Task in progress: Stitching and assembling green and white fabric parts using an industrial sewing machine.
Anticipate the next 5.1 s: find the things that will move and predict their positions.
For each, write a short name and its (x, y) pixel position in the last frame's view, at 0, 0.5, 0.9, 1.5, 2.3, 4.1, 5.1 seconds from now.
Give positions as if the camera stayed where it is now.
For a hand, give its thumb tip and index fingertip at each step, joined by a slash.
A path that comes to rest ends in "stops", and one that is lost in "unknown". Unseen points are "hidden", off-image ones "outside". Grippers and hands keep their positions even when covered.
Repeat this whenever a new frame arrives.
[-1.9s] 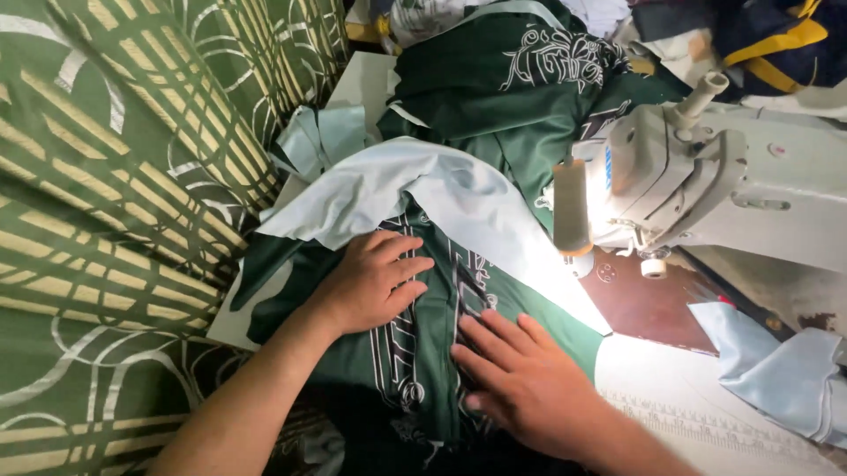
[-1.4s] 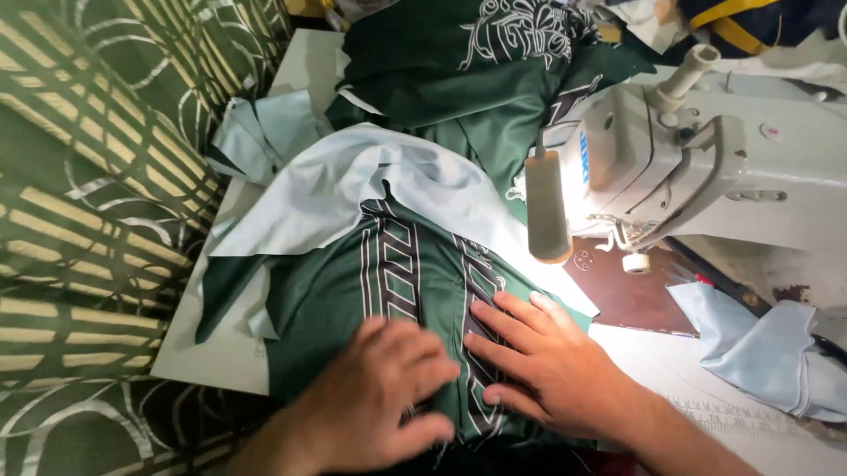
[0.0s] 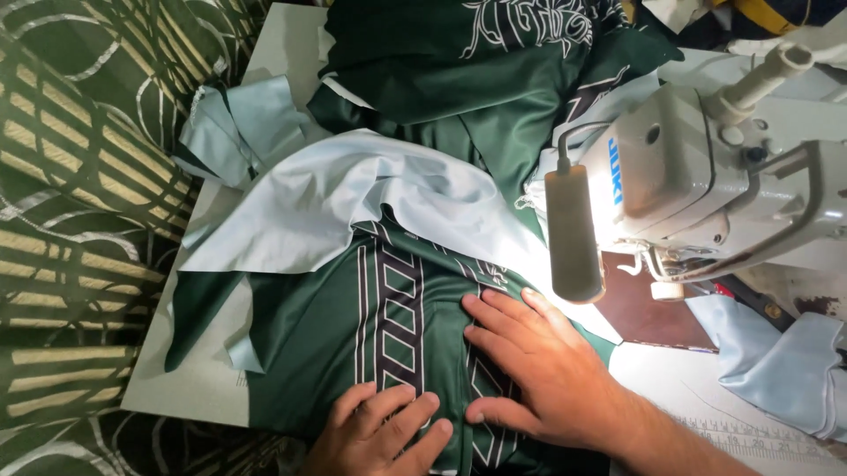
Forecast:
green patterned jersey body: (390, 284) (387, 281) (387, 279) (379, 289) (372, 290) (425, 298) (421, 378)
pale blue and green fabric panel: (774, 360) (774, 360) (774, 360) (774, 360) (774, 360) (774, 360) (713, 352)
left hand: (442, 451)/(448, 429) (442, 443)/(450, 434) (447, 444)/(448, 432) (386, 421)/(384, 365) (429, 471)/(432, 438) (450, 248)/(444, 229) (673, 422)/(671, 377)
right hand: (466, 415)/(470, 333) (463, 423)/(474, 331) (517, 431)/(503, 375) (452, 430)/(459, 364) (451, 443)/(459, 341) unknown

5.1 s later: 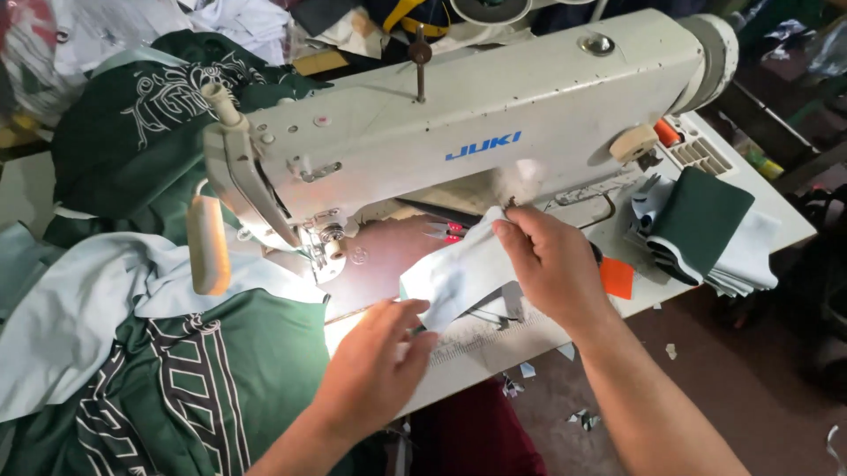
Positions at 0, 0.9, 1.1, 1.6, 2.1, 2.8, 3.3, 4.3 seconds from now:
pale blue and green fabric panel: (461, 271) (334, 377) (339, 385) (327, 382) (193, 466) (282, 418) (279, 418) (279, 411)
left hand: (429, 336)/(420, 304) (174, 369)/(195, 346) (166, 378)/(178, 352) (214, 346)/(210, 353) (139, 394)/(147, 373) (279, 338)/(288, 322) (285, 331)/(290, 301) (268, 327)/(275, 340)
right hand: (502, 230)/(522, 254) (454, 442)/(443, 387) (477, 308)/(463, 287) (409, 349)/(405, 325) (318, 390)/(325, 354) (312, 334)/(317, 336) (297, 343)/(290, 325) (297, 338)/(308, 339)

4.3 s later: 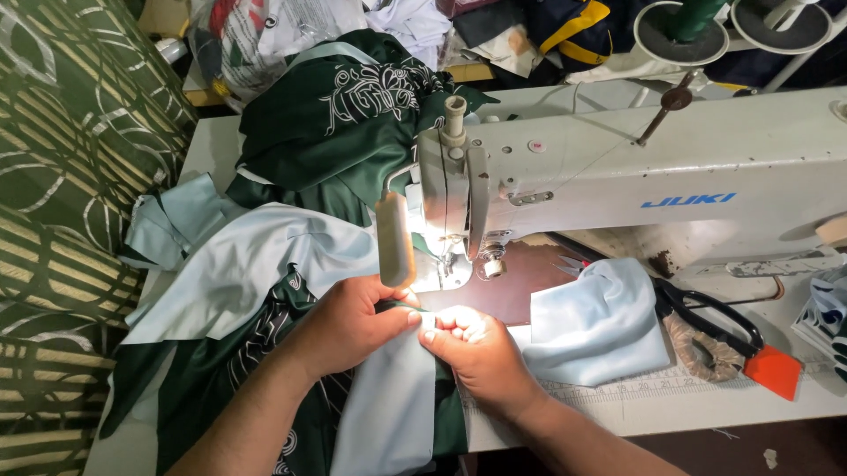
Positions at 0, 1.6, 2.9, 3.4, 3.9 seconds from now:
green patterned jersey body: (271, 331) (288, 297) (312, 281) (311, 301) (314, 345)
pale blue and green fabric panel: (390, 397) (425, 366) (432, 362) (431, 388) (428, 387)
left hand: (411, 318)/(413, 332) (431, 274)/(431, 275) (442, 297)/(456, 277) (442, 306)/(456, 282) outside/(419, 451)
right hand: (422, 333)/(431, 336) (465, 309)/(455, 300) unknown

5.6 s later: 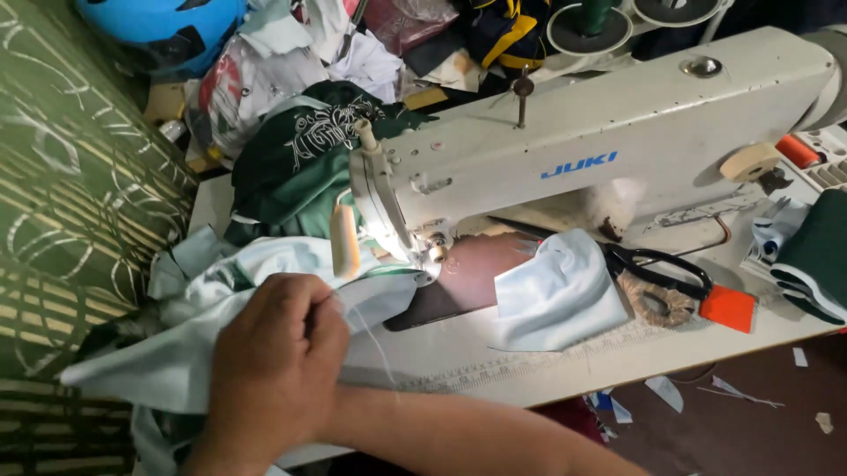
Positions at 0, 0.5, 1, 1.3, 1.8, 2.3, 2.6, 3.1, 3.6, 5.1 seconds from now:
green patterned jersey body: (212, 304) (224, 312) (236, 335) (235, 334) (243, 323) (258, 324) (262, 324) (257, 322) (261, 315) (241, 313)
pale blue and green fabric panel: (351, 304) (344, 330) (375, 309) (364, 303) (385, 309) (415, 316) (422, 322) (413, 314) (414, 308) (360, 310)
left hand: (329, 308)/(321, 307) (302, 335)/(298, 343) (368, 341)/(365, 335) (391, 345)/(387, 351) (369, 336)/(365, 341) (413, 315)/(410, 314) (411, 321)/(409, 321) (407, 319)/(407, 321) (402, 306)/(409, 306) (357, 333)/(357, 333)
right hand: outside (381, 306)/(390, 287) (418, 305)/(429, 322) (420, 312)/(445, 331) (422, 369)/(417, 367) (445, 349)/(449, 350) (449, 352)/(451, 359) (437, 346)/(444, 350) (440, 334)/(447, 337) (430, 317)/(422, 283)

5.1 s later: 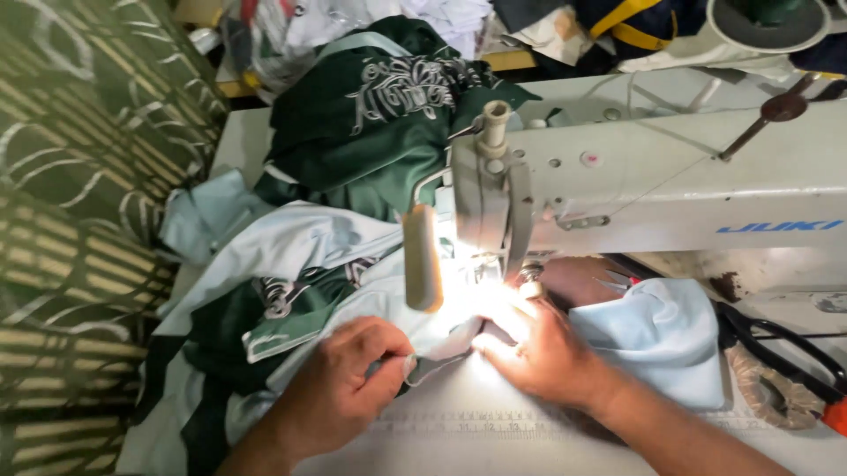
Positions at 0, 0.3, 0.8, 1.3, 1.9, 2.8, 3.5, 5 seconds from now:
green patterned jersey body: (265, 304) (255, 325) (260, 322) (258, 326) (289, 322) (290, 313) (289, 309) (254, 307)
pale blue and green fabric panel: (404, 324) (391, 326) (394, 314) (409, 343) (459, 363) (459, 354) (454, 345) (392, 305)
left hand: (402, 361)/(401, 361) (401, 371)/(405, 368) (402, 358)/(408, 343) (462, 379)/(421, 304) (453, 338)/(474, 319) (457, 338)/(470, 329) (464, 340)/(471, 335) (361, 351)/(373, 330)
right hand: (480, 345)/(478, 300) (422, 371)/(405, 325) (427, 372)/(409, 326) (475, 385)/(458, 376) (486, 451)/(481, 445) (484, 429)/(472, 422) (483, 393)/(472, 392) (474, 313)/(474, 319)

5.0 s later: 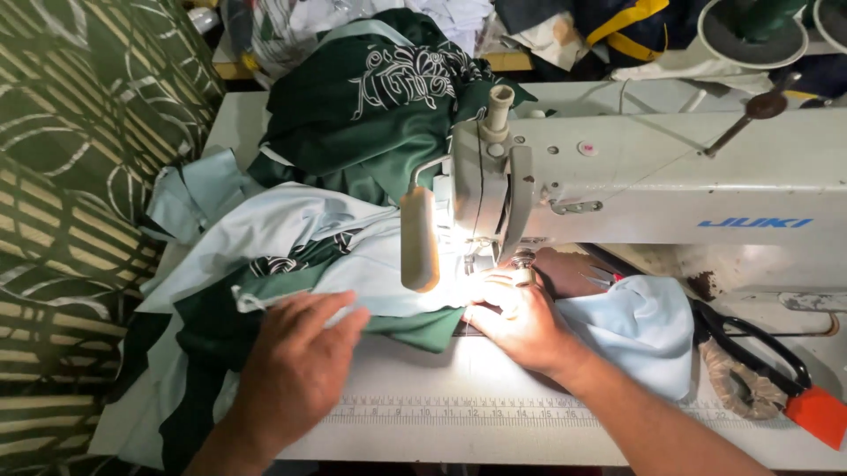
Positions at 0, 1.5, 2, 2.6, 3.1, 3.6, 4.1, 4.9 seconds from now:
green patterned jersey body: (245, 284) (284, 304) (282, 298) (283, 295) (282, 292) (284, 290) (268, 306) (247, 275)
pale blue and green fabric panel: (384, 291) (432, 298) (433, 292) (436, 284) (432, 273) (420, 269) (372, 287) (303, 313)
left hand: (352, 333)/(364, 313) (452, 350)/(472, 329) (450, 346)/(459, 331) (451, 338)/(465, 313) (453, 321)/(464, 297) (461, 310)/(465, 289) (462, 294)/(459, 288) (103, 327)/(113, 288)
right hand: (465, 302)/(464, 308) (488, 389)/(477, 386) (479, 381)/(475, 386) (469, 371)/(471, 368) (464, 371)/(462, 350) (459, 369)/(462, 339) (466, 345)/(479, 339) (441, 377)/(439, 352)

